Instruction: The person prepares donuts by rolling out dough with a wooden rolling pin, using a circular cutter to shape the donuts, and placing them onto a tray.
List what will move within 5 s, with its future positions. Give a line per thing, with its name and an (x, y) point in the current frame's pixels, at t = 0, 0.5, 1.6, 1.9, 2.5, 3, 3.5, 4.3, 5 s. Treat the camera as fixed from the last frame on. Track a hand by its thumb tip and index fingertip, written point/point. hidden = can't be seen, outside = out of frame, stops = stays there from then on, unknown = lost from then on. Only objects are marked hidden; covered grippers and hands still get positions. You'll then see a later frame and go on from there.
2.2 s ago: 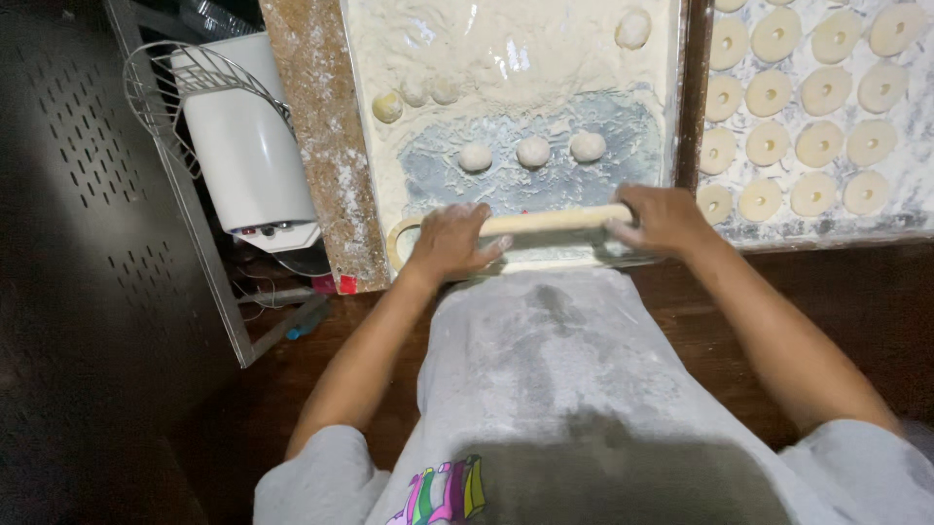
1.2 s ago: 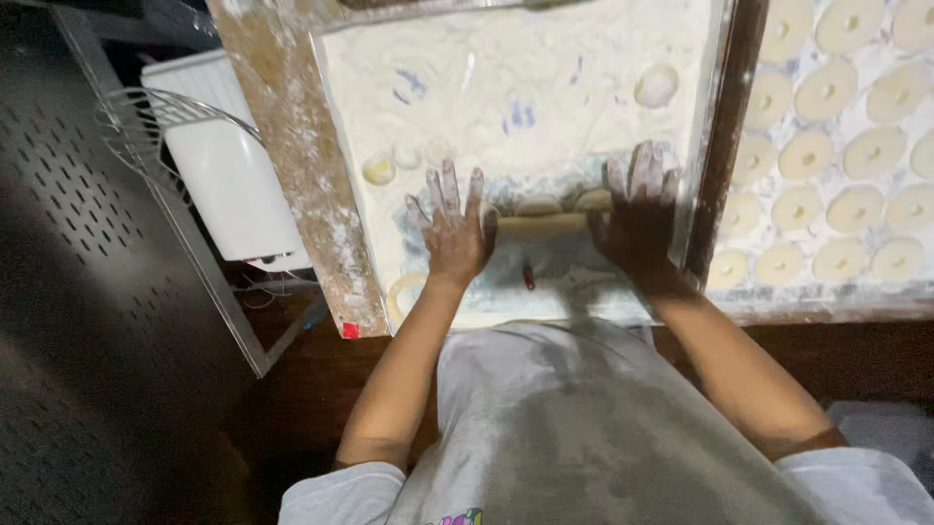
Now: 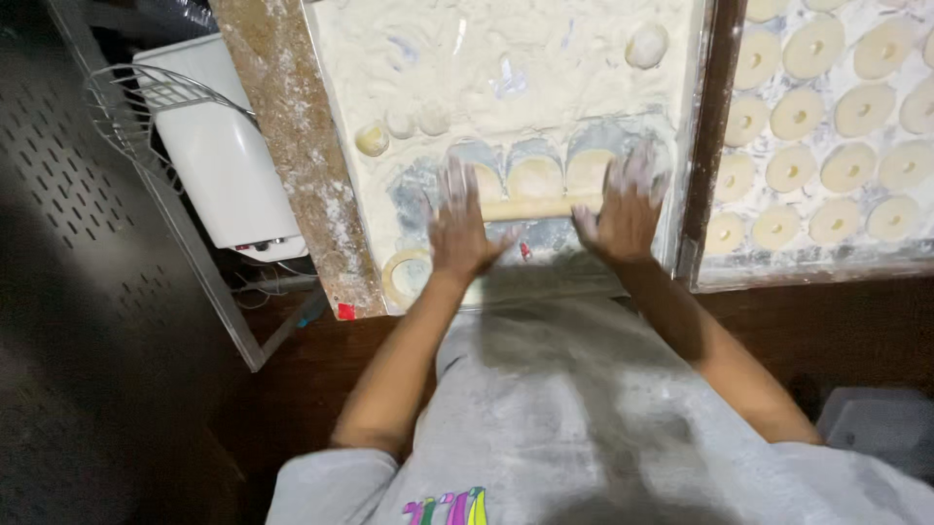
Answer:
wooden rolling pin: (537, 209) (533, 195) (545, 286) (545, 286) (528, 286) (513, 290) (502, 280) (519, 225) (549, 315)
round dough piece: (483, 185) (482, 180) (461, 201) (460, 209) (458, 205) (458, 205) (458, 205) (464, 191) (464, 195)
round dough piece: (534, 181) (533, 171) (522, 195) (522, 195) (522, 195) (522, 195) (522, 195) (521, 187) (522, 271)
round dough piece: (590, 174) (592, 166) (582, 213) (584, 232) (582, 242) (567, 240) (550, 237) (575, 190) (587, 276)
left hand: (522, 220)/(464, 153) (521, 206)/(471, 144) (453, 202)/(449, 185) (450, 211)/(441, 193) (472, 291)/(474, 272) (463, 287)/(468, 269) (460, 271)/(462, 251) (501, 233)/(467, 177) (449, 296)/(404, 242)
right hand: (575, 187)/(616, 137) (587, 183)/(627, 132) (596, 192)/(604, 176) (605, 211)/(612, 194) (588, 269)/(595, 235) (536, 228)/(531, 191) (554, 202)/(557, 164) (561, 204)/(600, 150) (597, 266)/(604, 250)

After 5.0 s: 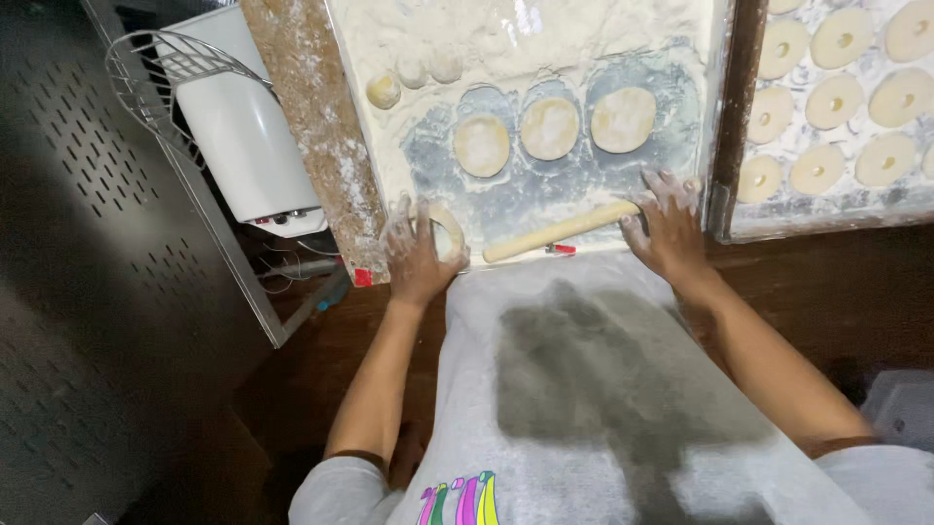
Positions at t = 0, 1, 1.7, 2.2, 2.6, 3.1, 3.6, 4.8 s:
wooden rolling pin: (569, 229) (546, 315) stops
tan ring cutter: (435, 235) (453, 178) (466, 165) (474, 189) (456, 201) (467, 186) (445, 105) (557, 76)
round dough piece: (482, 146) (454, 180) (465, 169) (478, 200) (451, 209) (473, 192) (442, 94) (478, 116)
round dough piece: (549, 128) (549, 128) (549, 128) (549, 128) (549, 128) (549, 128) (549, 128) (595, 64)
left hand: (469, 253)/(422, 196) (494, 181)/(425, 144) (499, 169)/(423, 137) (502, 194)/(437, 159) (491, 185)/(415, 155) (498, 186)/(433, 148) (495, 159)/(422, 131) (583, 173)/(568, 112)
right hand: (623, 218)/(631, 199) (615, 235)/(632, 222) (627, 207)/(641, 193) (619, 234)/(637, 223) (614, 235)/(633, 222) (623, 231)/(636, 224) (630, 231)/(644, 219) (632, 232)/(638, 207)

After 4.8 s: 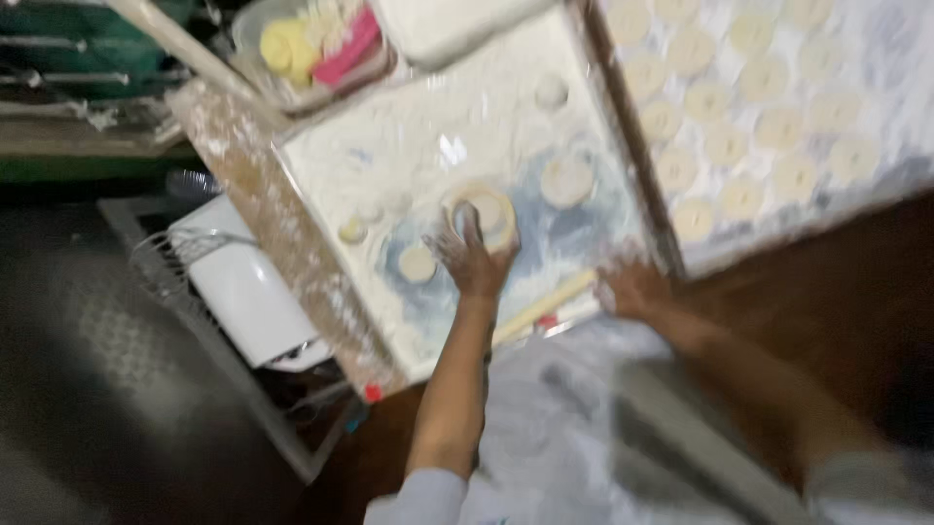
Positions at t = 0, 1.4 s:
tan ring cutter: (480, 216) (561, 194)
left hand: (523, 285)/(490, 245) (589, 264)/(566, 210)

